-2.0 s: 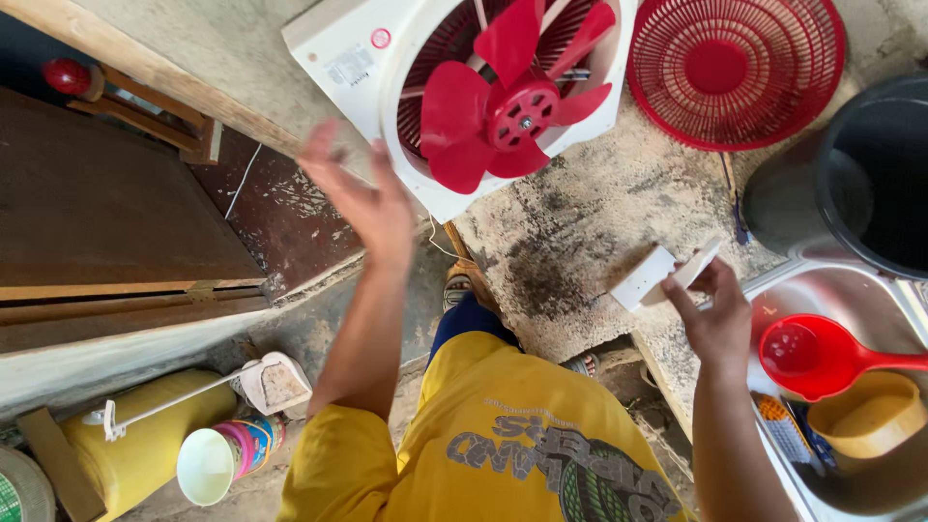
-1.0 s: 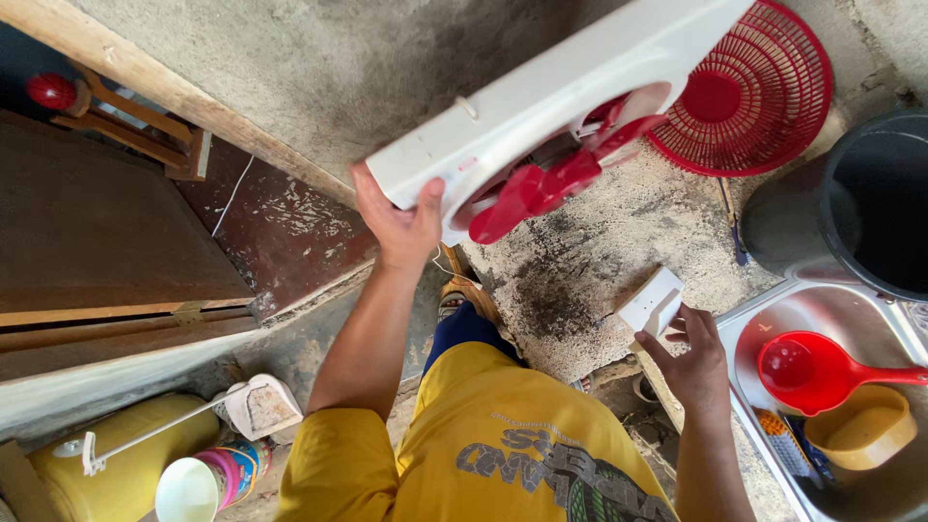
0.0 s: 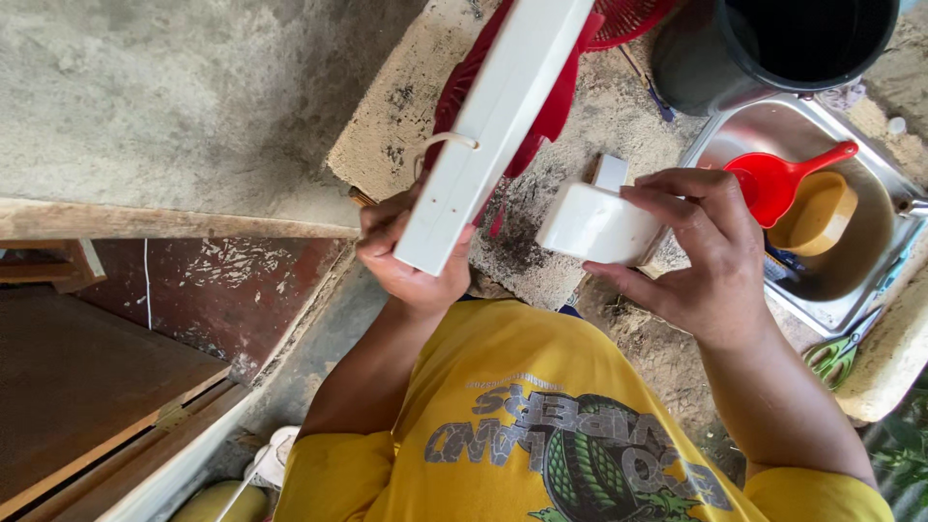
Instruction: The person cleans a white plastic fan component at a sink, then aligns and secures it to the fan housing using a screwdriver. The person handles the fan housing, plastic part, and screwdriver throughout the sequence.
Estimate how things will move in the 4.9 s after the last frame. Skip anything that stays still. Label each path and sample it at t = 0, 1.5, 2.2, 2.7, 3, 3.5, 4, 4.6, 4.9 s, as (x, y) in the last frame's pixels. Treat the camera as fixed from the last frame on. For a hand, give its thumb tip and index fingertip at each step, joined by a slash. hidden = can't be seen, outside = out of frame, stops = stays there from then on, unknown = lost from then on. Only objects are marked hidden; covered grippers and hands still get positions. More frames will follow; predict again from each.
white box fan with red blades: (508, 94) (571, 45) (585, 38) (583, 36) (569, 27) (562, 12) (570, 14) (566, 21) (579, 24)
white plastic fan foot: (602, 225) (477, 208) (476, 227) (473, 214) (481, 134) (425, 197) (429, 186) (433, 169) (435, 172)
left hand: (469, 221)/(412, 224) (499, 226)/(437, 213) (519, 236)/(444, 220) (509, 233)/(433, 221) (487, 225)/(422, 219) (478, 224)/(458, 192) (395, 244)/(441, 187) (449, 229)/(454, 188) (459, 225)/(450, 190)
right hand: (596, 259)/(636, 192) (515, 247)/(459, 152) (521, 252)/(443, 204) (522, 244)/(456, 196) (480, 203)/(488, 100) (437, 251)/(419, 167) (437, 244)/(425, 146) (449, 232)/(433, 122) (438, 240)/(472, 92)

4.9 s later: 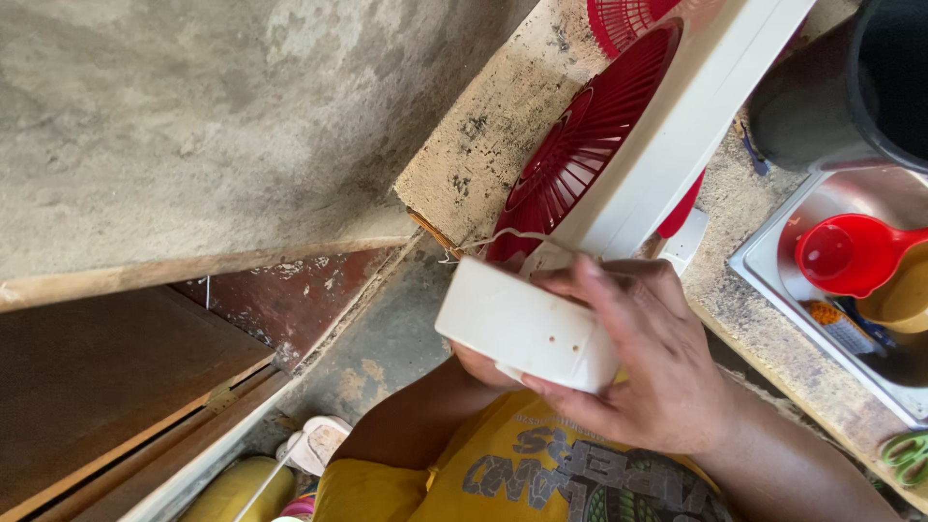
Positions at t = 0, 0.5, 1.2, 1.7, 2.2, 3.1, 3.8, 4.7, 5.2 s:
white box fan with red blades: (667, 130) (642, 132) (642, 164) (618, 156) (643, 125) (690, 141) (667, 145) (723, 148) (734, 171)
white plastic fan foot: (528, 325) (539, 303) (722, 240) (718, 296) (689, 278) (773, 241) (720, 273) (769, 198) (795, 196)
left hand: (530, 331)/(522, 291) (564, 325)/(523, 294) (546, 319)/(496, 313) (533, 308)/(483, 301) (531, 308)/(489, 297) (574, 332)/(526, 321) (554, 315)/(516, 290) (634, 403)/(619, 346) (621, 373)/(666, 355)
right hand: (523, 383)/(575, 261) (542, 374)/(576, 279) (806, 278)/(700, 218) (693, 351)/(730, 239) (690, 286)/(727, 252) (800, 286)/(875, 171) (748, 243)/(745, 235) (722, 177)/(760, 145) (737, 184)/(778, 164)

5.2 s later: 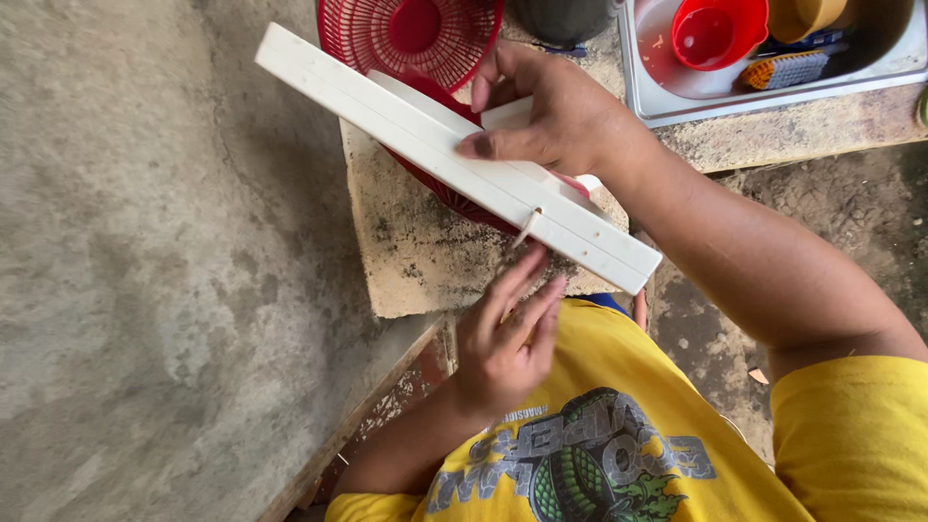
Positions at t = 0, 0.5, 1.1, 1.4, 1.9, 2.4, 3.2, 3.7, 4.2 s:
white box fan with red blades: (457, 152) (455, 149) (506, 138) (552, 131) (488, 174) (508, 153) (491, 154) (472, 143) (471, 147)
white plastic fan foot: (508, 116) (499, 116) (690, 134) (650, 193) (610, 253) (633, 253) (622, 270) (605, 225) (616, 228)
left hand: (556, 311)/(557, 280) (558, 260)/(581, 233) (578, 275)/(609, 203) (550, 276)/(602, 214) (542, 265)/(590, 232) (547, 257)/(596, 210) (564, 278)/(608, 195) (578, 300)/(610, 190) (573, 279)/(618, 214)
right hand: (465, 159)/(481, 108) (462, 152)/(488, 105) (656, 111)/(655, 106) (614, 206)/(610, 197) (594, 274)/(584, 231) (604, 289)/(609, 221) (594, 288)/(579, 197) (607, 286)/(575, 227) (611, 287)/(581, 239)

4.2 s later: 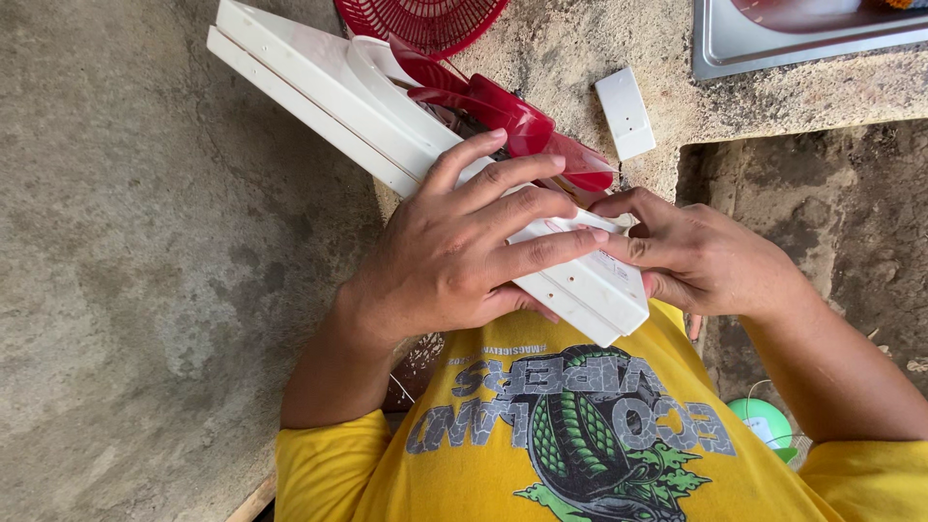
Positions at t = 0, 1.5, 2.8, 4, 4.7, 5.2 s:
white box fan with red blades: (442, 152) (501, 155) (522, 137) (460, 138) (461, 160) (450, 174)
white plastic fan foot: (626, 226) (667, 299) (697, 267) hidden (641, 267) (645, 265)
left hand: (558, 299)/(599, 238) (593, 305)/(607, 224) (644, 294)/(633, 198) (514, 233)/(476, 161) (563, 289)/(548, 225) (585, 303)/(562, 219)
right hand: (620, 293)/(580, 243) (613, 306)/(644, 252) (638, 284)/(672, 225) (604, 213)/(613, 178) (616, 208)/(613, 179) (622, 217)/(613, 205)

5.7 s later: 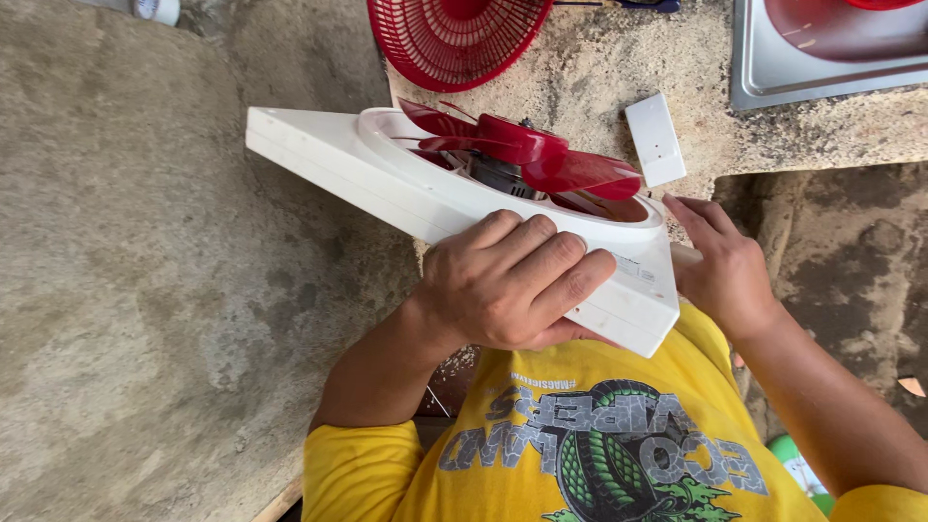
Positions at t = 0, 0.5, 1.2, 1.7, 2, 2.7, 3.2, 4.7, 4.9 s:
white box fan with red blades: (486, 196) (482, 198) (484, 194) (495, 165) (486, 182) (484, 191) (439, 202) (502, 189) (501, 189)
white plastic fan foot: (684, 258) (684, 272) (683, 298) (681, 294) (680, 291) (677, 286) (730, 262) hidden hidden
left hand: (616, 327)/(600, 246) (607, 324)/(591, 247) (244, 137)/(311, 113) (232, 130)/(281, 121) (198, 138)/(261, 140) (220, 132)/(251, 121) (183, 108)/(223, 110) (234, 88)/(257, 82) (241, 97)/(262, 88)
right hand: (659, 260)/(667, 200) (645, 297)/(639, 232) (628, 302)/(643, 249) (631, 283)/(642, 239) (624, 270)/(632, 225) (624, 292)/(637, 251) (678, 272)/(706, 228) (664, 231)/(662, 198) (669, 230)/(663, 196)

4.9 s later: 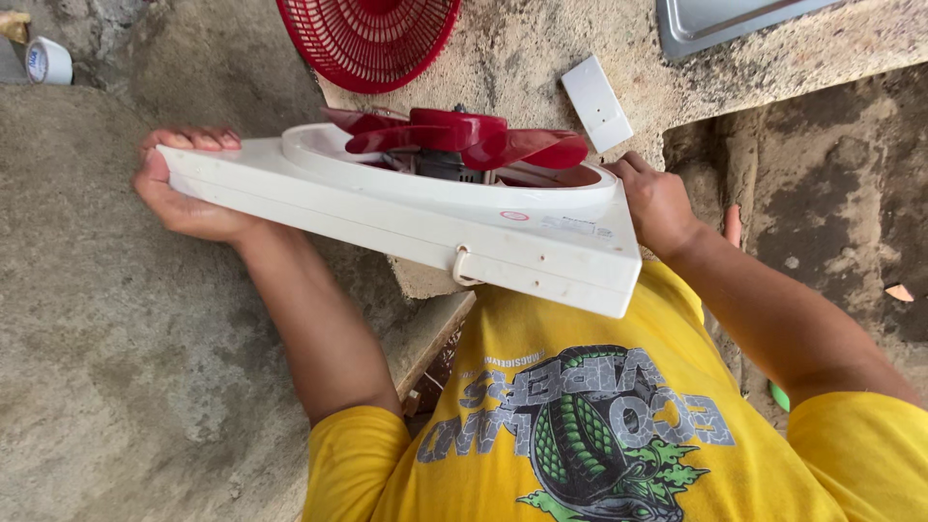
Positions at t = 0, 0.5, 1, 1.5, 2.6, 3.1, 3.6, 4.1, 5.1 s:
white box fan with red blades: (435, 196) (443, 200) (436, 192) (423, 197) (399, 191) (400, 190) (380, 207) (369, 220) (363, 216)
white plastic fan foot: hidden hidden (664, 206) (670, 267) (660, 260) (669, 243) (767, 304) (552, 285) (524, 272)
left hand: (150, 160)/(170, 146) (175, 179)/(188, 165) (167, 168)/(187, 154) (174, 172)/(193, 160) (456, 282)/(435, 176) (446, 242)/(431, 190) (450, 254)/(429, 200) (442, 260)/(421, 216) (454, 276)/(425, 210)
right hand: (611, 201)/(600, 169) (619, 195)/(606, 167) (630, 201)/(637, 148) (604, 272)/(619, 213) (595, 251)/(605, 200) (611, 264)/(621, 206) (880, 246)/(862, 239) (553, 193)/(540, 182) (507, 206)/(506, 187)

